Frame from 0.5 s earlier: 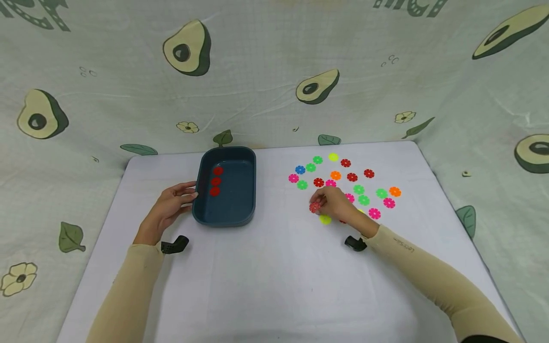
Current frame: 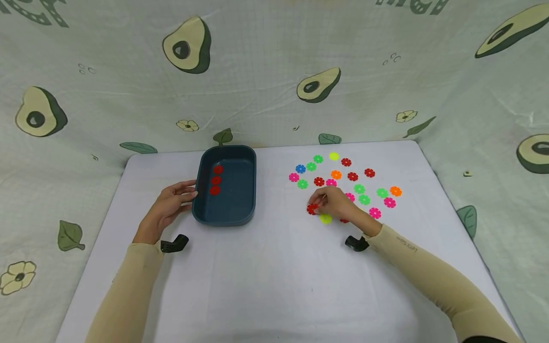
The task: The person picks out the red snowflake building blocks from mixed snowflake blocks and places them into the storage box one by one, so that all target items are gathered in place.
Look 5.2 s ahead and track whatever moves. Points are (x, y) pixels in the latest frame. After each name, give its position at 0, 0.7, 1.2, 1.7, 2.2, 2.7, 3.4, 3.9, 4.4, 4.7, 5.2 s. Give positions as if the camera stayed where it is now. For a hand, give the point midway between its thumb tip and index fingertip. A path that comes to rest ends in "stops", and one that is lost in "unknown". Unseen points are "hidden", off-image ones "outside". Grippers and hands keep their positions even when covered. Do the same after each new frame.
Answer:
red snowflake block: (312, 209) (300, 200) (287, 197) (272, 194) (253, 194) (232, 196) (216, 198) (211, 194) (210, 192) (209, 194) (208, 197)
right hand: (315, 209) (303, 199) (291, 195) (275, 192) (253, 194) (232, 196) (214, 197) (210, 193) (209, 192) (209, 192) (207, 195)

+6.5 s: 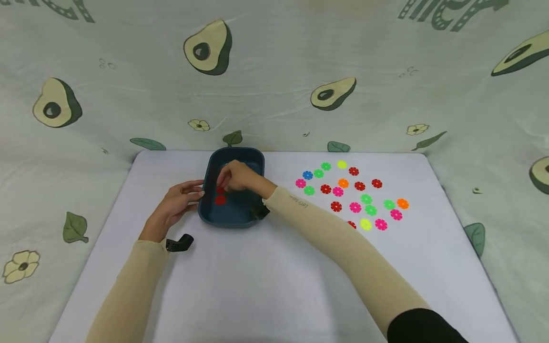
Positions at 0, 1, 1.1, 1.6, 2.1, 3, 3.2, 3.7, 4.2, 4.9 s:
red snowflake block: (325, 189) (325, 189) (325, 189) (325, 189) (325, 189) (323, 190) (322, 191) (325, 195) (322, 196) (300, 191)
right hand: (222, 188) (290, 189) (298, 189) (326, 191) (334, 189) (323, 190) (323, 191) (326, 195) (325, 195) (302, 192)

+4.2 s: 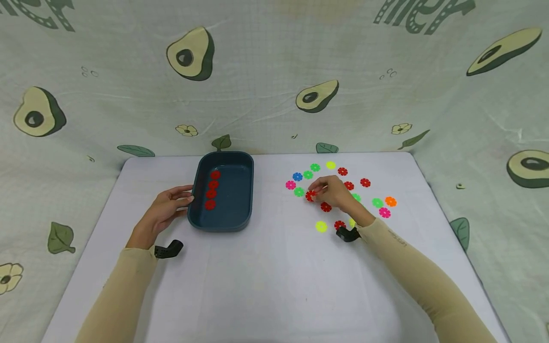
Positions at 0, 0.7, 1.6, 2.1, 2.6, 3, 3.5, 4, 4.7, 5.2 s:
red snowflake block: (311, 196) (288, 193) (258, 197) (233, 199) (215, 199) (209, 202) (206, 207) (205, 213) (205, 216) (208, 218)
right hand: (314, 196) (291, 193) (259, 197) (231, 199) (214, 199) (208, 202) (205, 206) (204, 211) (203, 212) (204, 208)

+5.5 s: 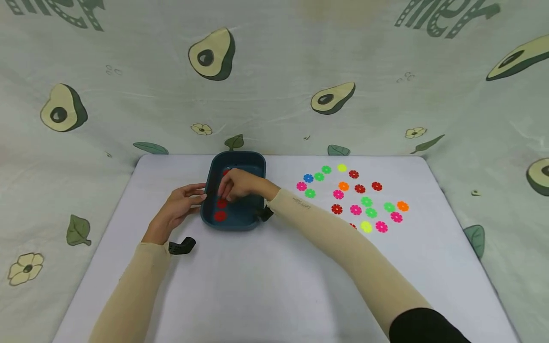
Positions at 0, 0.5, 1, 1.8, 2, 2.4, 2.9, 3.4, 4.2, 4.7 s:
right hand: (224, 200) (254, 187) (286, 193) (328, 201) (333, 203) (342, 205) (348, 207) (345, 208) (338, 210) (338, 212)

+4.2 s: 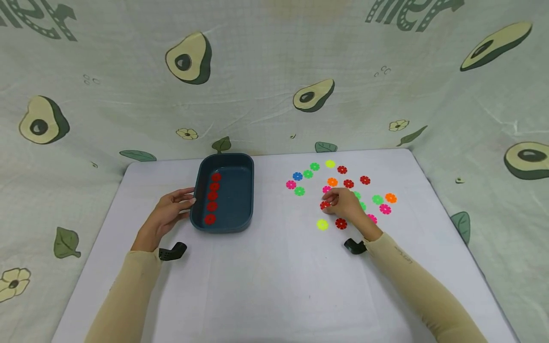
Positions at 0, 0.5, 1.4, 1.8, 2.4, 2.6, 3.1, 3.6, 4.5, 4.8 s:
red snowflake block: (325, 205) (324, 207) (316, 205) (308, 199) (286, 192) (277, 188) (253, 179) (236, 172) (224, 173) (225, 174)
right hand: (326, 206) (326, 208) (320, 205) (311, 198) (289, 191) (278, 187) (254, 178) (236, 172) (224, 171) (225, 173)

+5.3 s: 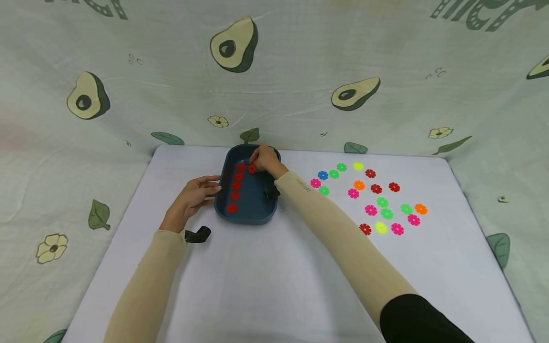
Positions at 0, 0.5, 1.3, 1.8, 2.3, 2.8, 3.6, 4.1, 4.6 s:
right hand: (253, 164) (254, 163) (290, 173) (326, 190) (357, 208) (374, 220) (370, 228) (367, 230) (366, 231)

